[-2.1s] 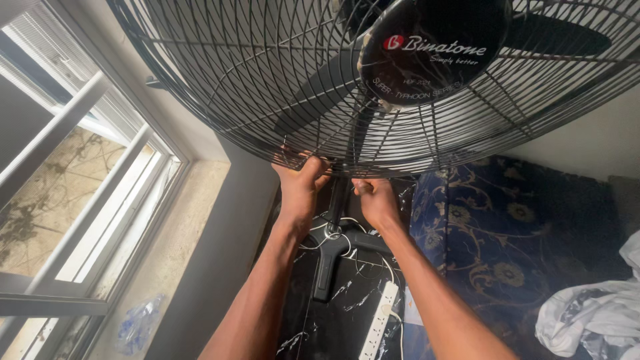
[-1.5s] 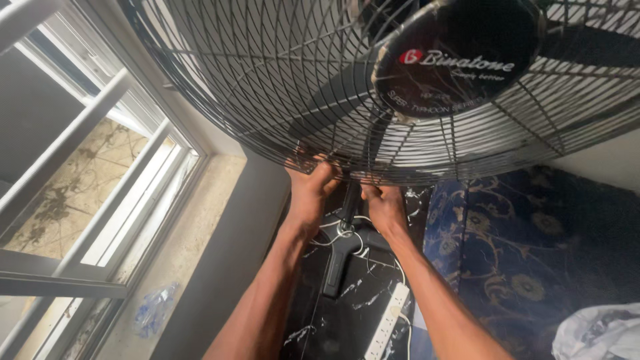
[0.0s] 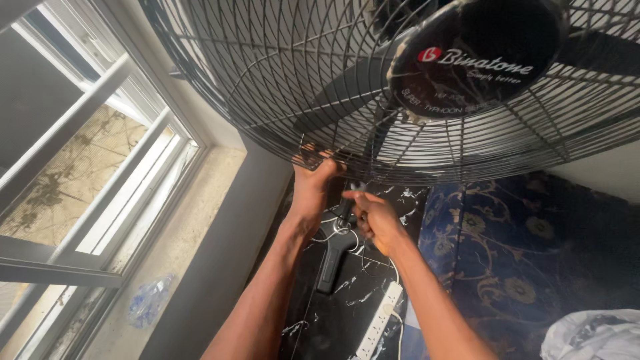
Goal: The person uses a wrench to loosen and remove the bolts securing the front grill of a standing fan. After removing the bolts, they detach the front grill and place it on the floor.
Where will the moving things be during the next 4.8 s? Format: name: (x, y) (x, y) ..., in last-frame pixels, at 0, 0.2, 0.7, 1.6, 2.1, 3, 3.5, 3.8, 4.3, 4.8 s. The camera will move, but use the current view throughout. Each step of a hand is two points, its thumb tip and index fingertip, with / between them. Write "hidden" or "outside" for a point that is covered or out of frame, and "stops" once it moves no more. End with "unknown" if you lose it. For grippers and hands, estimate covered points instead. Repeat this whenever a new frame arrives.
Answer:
black standing fan with wire grill: (430, 70) (434, 67) (445, 62) (439, 61) (443, 64) (421, 65) (431, 59) (429, 35) (422, 10) outside
silver open-ended wrench: (357, 198) (352, 201) (345, 198) (332, 192) hidden hidden outside outside outside (535, 246)
left hand: (336, 164)/(336, 164) (333, 161)/(331, 158) (337, 161)/(335, 157) (337, 154)/(339, 166) (345, 163)/(335, 160) (337, 167)/(316, 157) (308, 71)/(160, 70) (306, 72)/(170, 57) (280, 43)/(159, 12) outside
right hand: (358, 193)/(344, 196) (364, 181)/(345, 183) (352, 158)/(331, 150) (346, 174)/(340, 174) (338, 171)/(340, 180) (564, 161)/(546, 158) outside/(633, 78) outside/(625, 104) outside/(615, 154) (581, 225)/(547, 210)

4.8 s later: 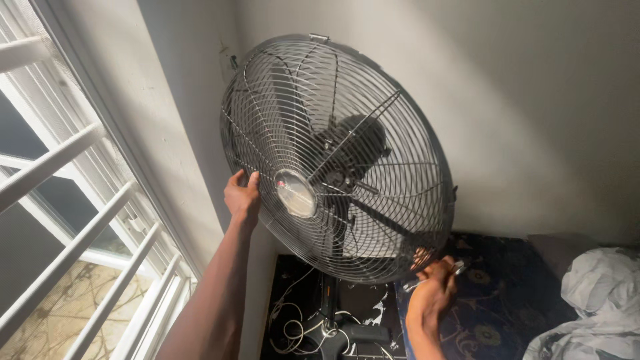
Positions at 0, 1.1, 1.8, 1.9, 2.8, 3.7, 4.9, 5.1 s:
silver open-ended wrench: (436, 277) (447, 218) (417, 220) (407, 224) (389, 226) (400, 178) (400, 191) (404, 191)
left hand: (256, 174)/(238, 173) (369, 208)/(321, 189) (387, 239)/(304, 191) (373, 239)/(294, 190) (354, 233)/(291, 201) (386, 214)/(330, 172) (389, 207)/(337, 176) (390, 207)/(339, 175)
right hand: (448, 259)/(434, 256) (438, 210)/(419, 203) (411, 216)/(399, 218) (404, 221)/(394, 221) (384, 224)/(380, 216) (398, 187)/(386, 160) (402, 197)/(385, 180) (407, 192)/(389, 180)

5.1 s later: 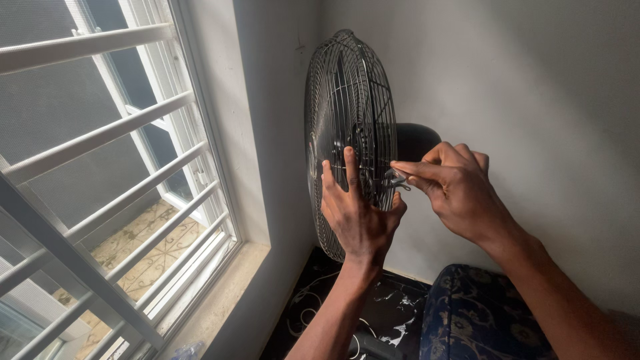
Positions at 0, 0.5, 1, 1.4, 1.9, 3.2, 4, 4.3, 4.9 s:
black standing fan with wire grill: (356, 150) (361, 151) (364, 148) (374, 154) (378, 151) (378, 149) (376, 146) stops
right hand: (408, 182)/(394, 168) (406, 181)/(391, 172) (408, 179)/(396, 166) (410, 182)/(401, 177) (406, 178)/(403, 180) (421, 171)/(409, 167) (420, 169)/(417, 171) (410, 176)/(405, 181) (409, 172)/(403, 175)

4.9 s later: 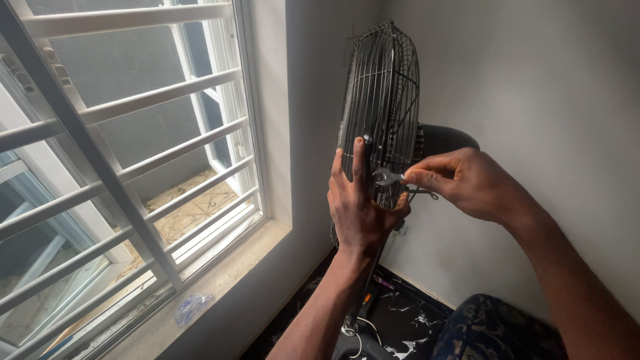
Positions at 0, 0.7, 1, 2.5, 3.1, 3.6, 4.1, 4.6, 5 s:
black standing fan with wire grill: (382, 140) (381, 144) (381, 143) (374, 141) (374, 141) (373, 140) (369, 138) (372, 141) (375, 141)
silver open-ended wrench: (404, 179) (453, 142) (425, 144) (397, 170) (397, 163) (399, 168) (380, 182) (420, 236) (405, 249)
left hand: (402, 195)/(357, 140) (401, 199)/(357, 142) (403, 200)/(356, 144) (408, 197)/(356, 144) (417, 196)/(355, 144) (409, 193)/(354, 145) (366, 187)/(352, 143) (408, 196)/(352, 143) (401, 198)/(350, 152)
right hand: (408, 173)/(406, 177) (470, 110)/(464, 98) (493, 103)/(443, 111) (455, 80)/(432, 115) (465, 77)/(437, 117) (468, 81)/(441, 118) (443, 163)/(426, 196) (424, 153)/(419, 182) (388, 164)/(360, 200)

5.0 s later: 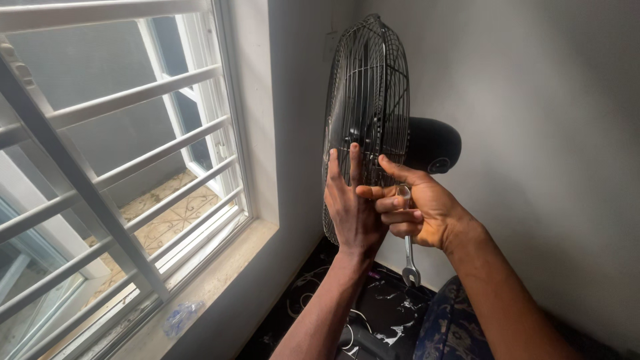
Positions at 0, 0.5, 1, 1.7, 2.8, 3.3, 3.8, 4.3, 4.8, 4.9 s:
black standing fan with wire grill: (370, 134) (368, 136) (369, 135) (367, 131) (363, 143) (360, 141) (367, 144) (370, 159) stops
silver open-ended wrench: (408, 236) (384, 238) (380, 293) (403, 246) hidden hidden (408, 228) (380, 264) (357, 293) (360, 292)
left hand: (398, 188)/(348, 146) (391, 186)/(350, 153) (402, 182)/(353, 144) (386, 179)/(349, 147) (314, 186)/(319, 179) (327, 190)/(325, 191) (355, 228)/(322, 194) (390, 224)/(326, 171) (378, 231)/(325, 169) (379, 231)/(325, 167)
right hand: (386, 155)/(361, 193) (378, 167)/(365, 183) (369, 224)/(351, 228) (377, 179)/(365, 200) (368, 125)/(409, 137) (346, 135)/(414, 107) (440, 166)/(428, 170) (366, 270)/(365, 264) (353, 280)/(350, 276) (354, 277)/(352, 276)

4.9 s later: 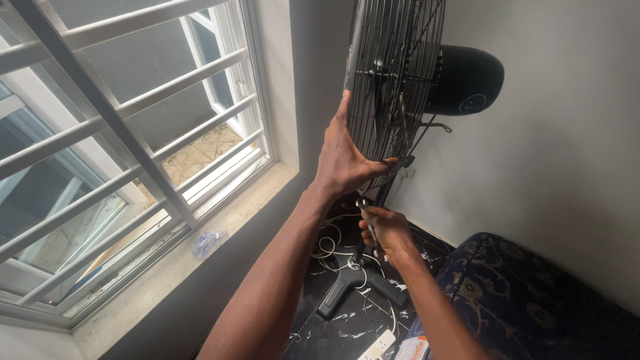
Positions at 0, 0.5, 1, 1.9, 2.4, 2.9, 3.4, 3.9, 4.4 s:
silver open-ended wrench: (371, 230) (375, 204) (371, 201) (355, 206) (358, 210) (361, 214) (374, 211) (379, 197) (386, 209)
left hand: (395, 166)/(341, 91) (397, 162)/(340, 98) (397, 160)/(341, 110) (402, 159)/(343, 108) (399, 159)/(342, 111) (399, 159)/(341, 111) stops
right hand: (367, 215)/(365, 215) (374, 201)/(373, 207) (365, 201)/(378, 217) (372, 183)/(350, 182) (361, 183)/(352, 180) (363, 201)/(358, 201) (372, 214)/(370, 210) (379, 201)/(383, 208) (376, 198)/(368, 212)

